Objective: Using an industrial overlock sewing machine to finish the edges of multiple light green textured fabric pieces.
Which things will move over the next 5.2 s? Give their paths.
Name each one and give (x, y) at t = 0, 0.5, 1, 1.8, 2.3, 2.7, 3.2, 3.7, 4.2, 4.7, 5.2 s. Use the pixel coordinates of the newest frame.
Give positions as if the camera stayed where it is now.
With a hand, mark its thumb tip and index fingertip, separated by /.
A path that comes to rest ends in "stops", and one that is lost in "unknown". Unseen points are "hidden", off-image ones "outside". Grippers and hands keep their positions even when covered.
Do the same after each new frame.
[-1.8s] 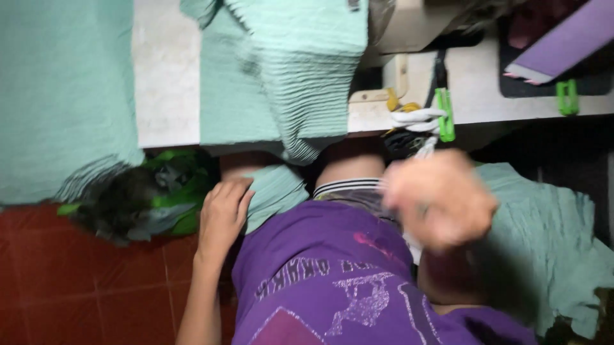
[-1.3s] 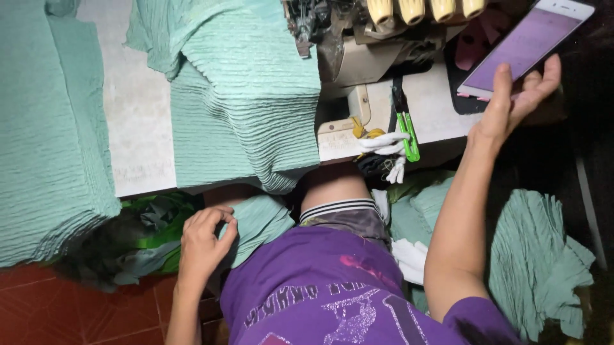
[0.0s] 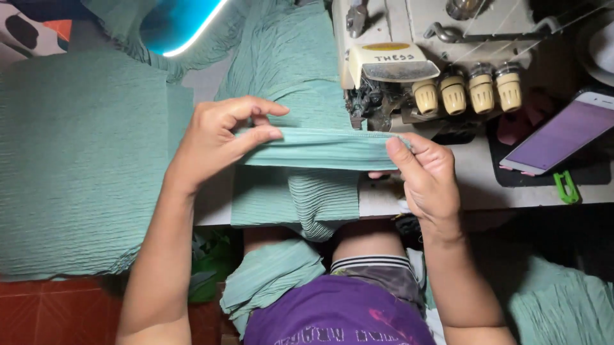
large light green textured fabric panel: (297, 110) (297, 110) (297, 110) (322, 181) (321, 178) (324, 174) (338, 176) (330, 175) (332, 177) (275, 179) (333, 181)
light green fabric strip: (321, 149) (339, 152) (245, 157) (337, 141) (328, 143) (327, 135) (315, 109) (306, 119) (307, 116) (295, 130) (280, 113)
left hand: (279, 132)/(282, 115) (340, 159)/(351, 119) (217, 111)/(182, 77) (348, 121)/(334, 123) (331, 124)/(323, 127) (334, 116)/(325, 115) (347, 135)/(335, 123) (347, 138)/(331, 134) (342, 132)/(331, 132) (353, 144)/(357, 134) (335, 136)/(339, 108)
right hand: (391, 140)/(380, 143) (343, 162)/(353, 136) (328, 213)/(316, 205) (362, 178)/(366, 176) (341, 191)/(340, 176) (349, 179)/(348, 168) (351, 178)/(348, 166) (355, 174)/(350, 165) (354, 175)/(349, 165) (355, 177)/(351, 179) (344, 198)/(360, 169)

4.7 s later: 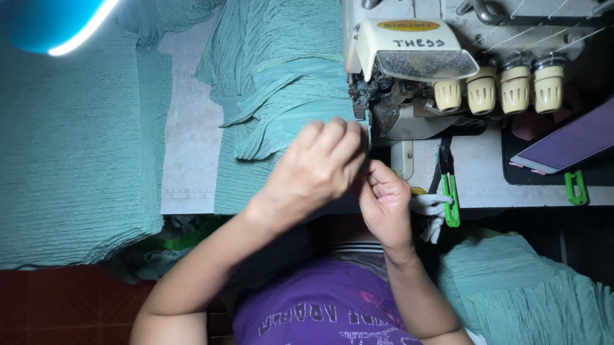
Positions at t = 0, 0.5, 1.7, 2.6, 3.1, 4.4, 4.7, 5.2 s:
large light green textured fabric panel: (264, 172) (328, 174) hidden (280, 46) stops
light green fabric strip: (288, 123) (270, 100) hidden hidden hidden hidden hidden hidden
light green fabric strip: hidden hidden hidden (266, 250) (272, 278) (371, 150) (362, 146) (353, 161)
left hand: (355, 144)/(360, 131) (334, 131)/(342, 99) unknown
right hand: (354, 174)/(350, 176) (341, 197)/(360, 166) (322, 218)/(320, 211) (277, 247)/(284, 247) (297, 273)/(296, 273) (361, 157)/(374, 120) (363, 162)/(396, 102) (410, 181)/(408, 168)

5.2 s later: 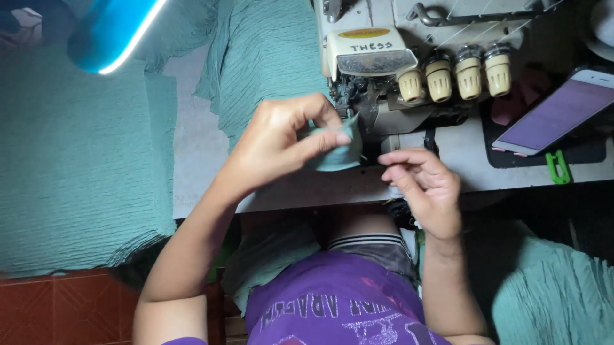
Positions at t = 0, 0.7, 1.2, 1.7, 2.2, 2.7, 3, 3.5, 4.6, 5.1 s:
large light green textured fabric panel: (264, 67) (264, 67) (264, 67) (271, 60) (267, 62) (268, 59) (268, 57) (261, 47) stops
light green fabric strip: (334, 151) (328, 127) (324, 128) (323, 122) (320, 131) (320, 130) (317, 131) (282, 116) stops
large light green textured fabric panel: hidden hidden hidden hidden hidden hidden hidden hidden (50, 173) (194, 130)
left hand: (344, 137)/(333, 133) (326, 110)/(319, 113) (321, 105)/(317, 108) (323, 119)/(326, 122) (323, 104)/(317, 111) (326, 110)/(319, 112) (326, 112)/(321, 111) (313, 81)/(311, 56) (111, 195)/(110, 206) (236, 207)/(224, 165)
right hand: (392, 169)/(389, 158) (382, 156)/(374, 146) (374, 139)/(345, 130) (368, 141)/(340, 130) (364, 141)/(340, 129) (363, 143)/(341, 128) (363, 140)/(342, 127) (367, 146)/(346, 132) (50, 111)/(39, 128) (219, 65)/(224, 93)

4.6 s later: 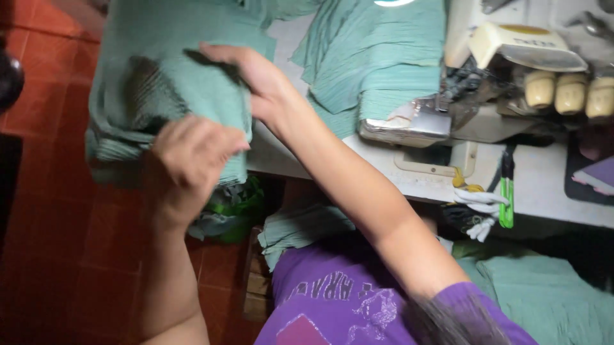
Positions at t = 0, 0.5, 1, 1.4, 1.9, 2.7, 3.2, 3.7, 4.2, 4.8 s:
large light green textured fabric panel: (192, 101) (313, 92) (362, 147) (397, 126) (389, 132) (376, 147) stops
light green fabric strip: hidden hidden hidden hidden hidden (314, 220) (326, 220) (367, 222) (377, 101) (383, 150)
left hand: (240, 132)/(237, 142) (343, 170)/(337, 130) (258, 80)/(243, 64) (410, 165)/(426, 109) (429, 126)/(437, 97) (310, 224)/(304, 213) (332, 238)/(322, 234) (351, 223)/(359, 186) (359, 115)/(335, 65) (356, 128)/(358, 121)
right hand: (204, 46)/(189, 60) (358, 36)/(346, 64) (384, 127)/(352, 132) (434, 126)/(399, 111) (391, 187)/(385, 171) (335, 215)/(330, 206) (347, 231)/(348, 224) (366, 254)/(357, 225) (443, 152)/(446, 133) (438, 141)/(442, 136)

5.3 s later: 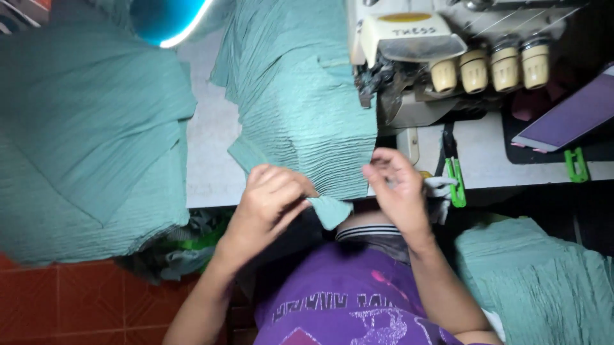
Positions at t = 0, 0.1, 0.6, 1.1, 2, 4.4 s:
large light green textured fabric panel: (312, 129) (314, 129) (347, 151) (344, 138) (336, 148) (298, 51)
light green fabric strip: (321, 206) (326, 206) (344, 134) (342, 118) (336, 97) hidden
left hand: (316, 201)/(313, 197) (327, 191)/(327, 188) (341, 112)/(332, 115) (338, 95)/(330, 98) (342, 117)/(334, 116) unknown
right hand: (368, 168)/(371, 154) (355, 175)/(358, 161) (351, 171)/(347, 153) (352, 166)/(350, 150) (353, 167)/(350, 152) (288, 238)/(282, 243)

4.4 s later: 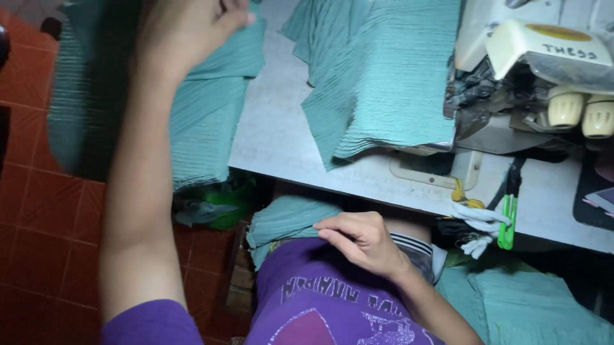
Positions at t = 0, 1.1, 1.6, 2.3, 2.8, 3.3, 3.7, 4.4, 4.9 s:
large light green textured fabric panel: (389, 86) (389, 86) (389, 86) (389, 86) (389, 86) (389, 86) (389, 86) (397, 44) (389, 28)
light green fabric strip: hidden (305, 222) (363, 227) (417, 130) (427, 124) (428, 126) (421, 128) (429, 128) (399, 123)
right hand: (321, 227)/(314, 230) (317, 228)/(313, 215) (390, 244)/(391, 233) (482, 137)/(474, 128) (489, 167)/(478, 161) (484, 162)/(480, 148) (484, 156)/(452, 135) (473, 153)/(449, 136) (477, 141)/(453, 122)

